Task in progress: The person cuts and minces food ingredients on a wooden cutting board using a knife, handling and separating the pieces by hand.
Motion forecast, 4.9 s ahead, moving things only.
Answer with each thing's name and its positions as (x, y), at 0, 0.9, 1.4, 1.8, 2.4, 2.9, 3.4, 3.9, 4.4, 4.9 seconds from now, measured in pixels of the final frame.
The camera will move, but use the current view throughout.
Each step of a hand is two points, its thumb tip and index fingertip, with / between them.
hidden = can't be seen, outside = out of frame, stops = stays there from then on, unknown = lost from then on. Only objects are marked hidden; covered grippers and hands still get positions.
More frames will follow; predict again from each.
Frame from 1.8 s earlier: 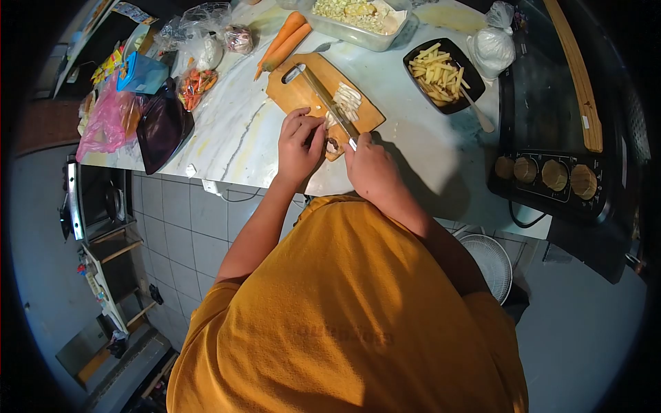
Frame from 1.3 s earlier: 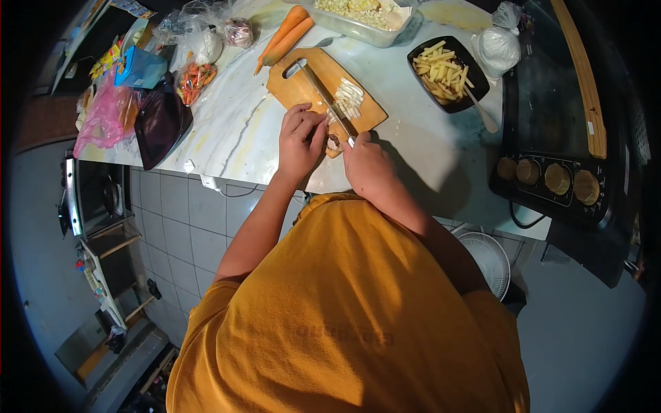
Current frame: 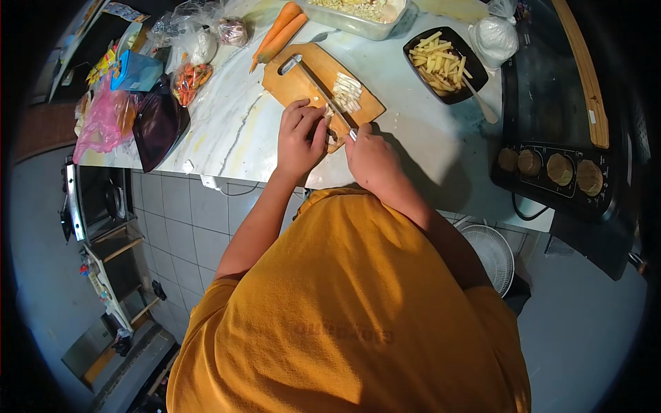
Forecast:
kitchen knife with white handle: (327, 98) (323, 99) (319, 96) (321, 99) (332, 87) (348, 81) stops
right hand: (346, 137)/(364, 138) (339, 140)/(357, 141) (338, 136)/(357, 136) (342, 140)/(361, 138) (349, 129)/(368, 127) (366, 120)/(385, 120) stops

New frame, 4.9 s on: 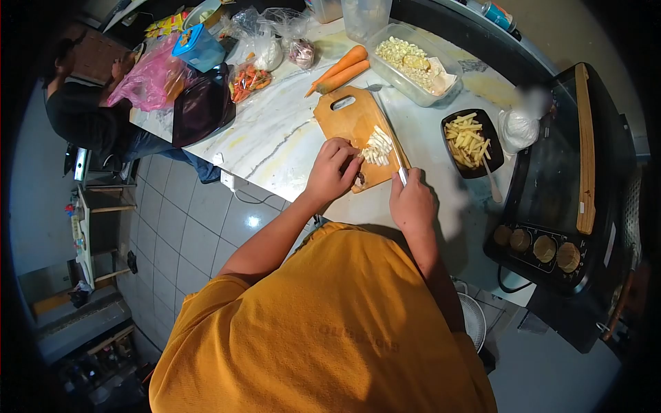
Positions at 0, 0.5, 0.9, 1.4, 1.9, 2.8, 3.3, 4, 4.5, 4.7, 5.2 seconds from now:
kitchen knife with white handle: (389, 136) (390, 137) (376, 141) (373, 145) (383, 143) (385, 144) (386, 144) stops
right hand: (396, 175)/(409, 179) (397, 177)/(410, 181) (388, 181)/(401, 183) (384, 184)/(397, 185) (391, 181)/(403, 182) (393, 182)/(405, 184) (394, 182)/(406, 184) (400, 181)/(411, 182) stops

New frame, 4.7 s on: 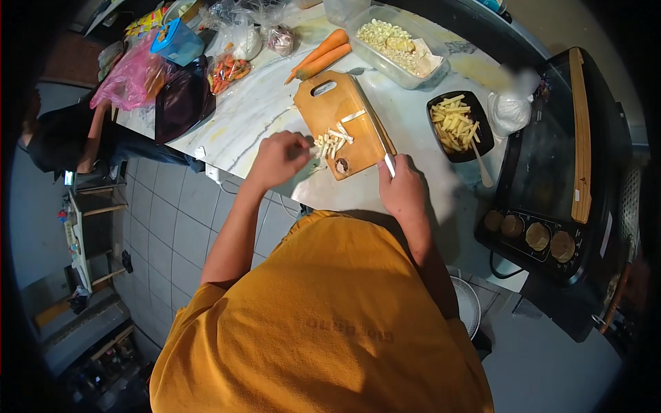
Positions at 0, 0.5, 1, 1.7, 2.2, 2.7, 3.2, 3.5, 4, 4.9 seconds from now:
kitchen knife with white handle: (376, 128) (374, 128) (378, 128) (374, 127) (365, 122) (363, 115) (368, 118) (364, 118) stops
left hand: (306, 153)/(303, 143) (308, 169)/(307, 165) (332, 118)/(324, 109) (344, 121)/(339, 109) (349, 124)/(346, 118) (346, 119)/(343, 116) stops

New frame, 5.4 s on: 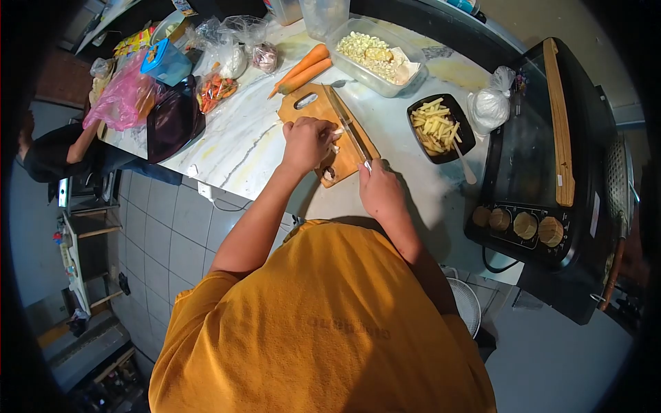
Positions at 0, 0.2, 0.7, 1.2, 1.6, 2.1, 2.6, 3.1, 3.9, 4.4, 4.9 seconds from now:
kitchen knife with white handle: (349, 128) (344, 129) (341, 131) (340, 131) (355, 127) (353, 133) (364, 130) (364, 130) (368, 131) (366, 131) (372, 131)
bunch of pale vegetable strips: (332, 151) (332, 151) (332, 151) (332, 151) (332, 151) (335, 140) (338, 131) hidden hidden hidden (318, 151)
left hand: (334, 136)/(331, 132) (331, 136)/(329, 133) (330, 135)/(330, 134) (328, 135)/(328, 133) (329, 131)/(324, 127) (335, 141)/(329, 127) (352, 135)/(337, 124) (345, 129)/(341, 127) (337, 132)/(335, 125) (332, 137)/(335, 132) (329, 105)/(329, 102)
right hand: (361, 165)/(373, 170) (358, 167)/(370, 172) (355, 169)/(368, 174) (355, 171)/(368, 173) (366, 165)/(379, 168) (368, 170)/(381, 173) (377, 169)/(389, 173) (378, 168)/(390, 173) (380, 167)/(392, 174) (379, 167)/(391, 175) (385, 165)/(396, 174)

